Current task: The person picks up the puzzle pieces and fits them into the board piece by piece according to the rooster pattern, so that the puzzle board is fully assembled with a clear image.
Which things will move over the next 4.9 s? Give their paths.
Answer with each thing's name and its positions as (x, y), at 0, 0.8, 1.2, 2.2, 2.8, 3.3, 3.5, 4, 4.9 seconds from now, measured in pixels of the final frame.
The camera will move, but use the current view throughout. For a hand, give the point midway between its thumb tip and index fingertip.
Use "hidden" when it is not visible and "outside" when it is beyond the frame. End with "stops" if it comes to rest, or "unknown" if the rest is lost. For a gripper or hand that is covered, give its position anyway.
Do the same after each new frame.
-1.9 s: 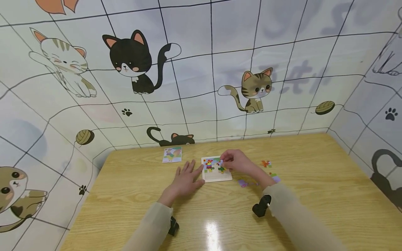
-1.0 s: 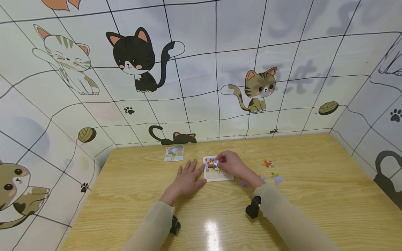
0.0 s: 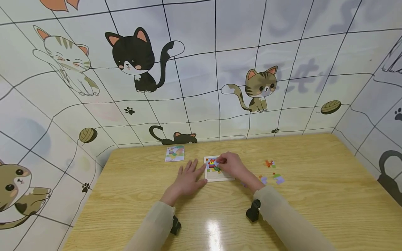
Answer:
orange rooster tail puzzle piece: (271, 164) (271, 164) (271, 164) (271, 164) (270, 164) (271, 164) (269, 164) (255, 159) (226, 164)
right hand: (220, 165) (220, 164) (230, 159) (275, 158) (275, 163) (275, 164) (273, 164) (260, 160) (233, 164)

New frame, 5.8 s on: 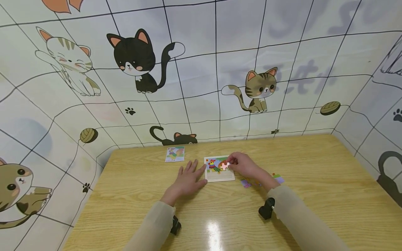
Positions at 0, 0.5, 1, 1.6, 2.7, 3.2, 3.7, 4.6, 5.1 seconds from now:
right hand: (231, 165) (230, 166) (230, 166) (231, 166) (230, 167) (229, 168) (229, 165) (249, 177) (247, 180)

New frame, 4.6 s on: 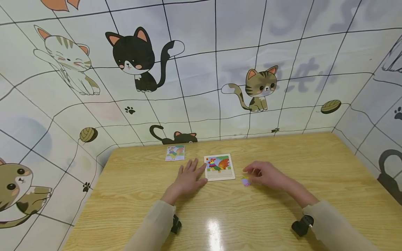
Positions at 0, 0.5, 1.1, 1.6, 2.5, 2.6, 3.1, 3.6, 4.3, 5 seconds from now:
purple corner puzzle piece: (246, 181) (246, 181) (246, 181) (247, 180) (229, 176) (226, 176) (215, 172) (212, 174) stops
right hand: (249, 176) (247, 179) (247, 180) (248, 180) (232, 174) (229, 173) (218, 170) (215, 171) stops

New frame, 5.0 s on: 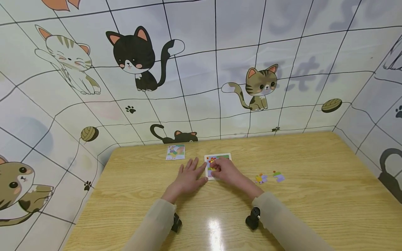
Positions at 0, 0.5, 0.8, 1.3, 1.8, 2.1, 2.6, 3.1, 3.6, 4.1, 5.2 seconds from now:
yellow and purple puzzle piece: (261, 178) (261, 178) (261, 178) (261, 178) (261, 178) (261, 178) (262, 179) (262, 179) (261, 179) (248, 175) (222, 171)
right hand: (214, 171) (214, 172) (213, 171) (226, 162) (253, 163) (262, 169) (265, 177) (265, 179) (266, 179) (252, 175) (227, 170)

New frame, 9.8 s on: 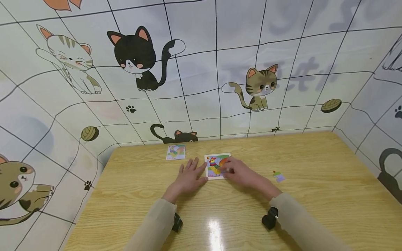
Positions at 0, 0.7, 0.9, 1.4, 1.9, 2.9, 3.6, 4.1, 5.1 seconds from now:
green and purple puzzle piece: (280, 176) (280, 176) (280, 176) (280, 176) (285, 177) (283, 177) (262, 174) (241, 170) (226, 170)
right hand: (224, 173) (268, 168) (275, 169) (285, 171) (286, 175) (282, 178) (264, 171) (244, 166) (230, 168)

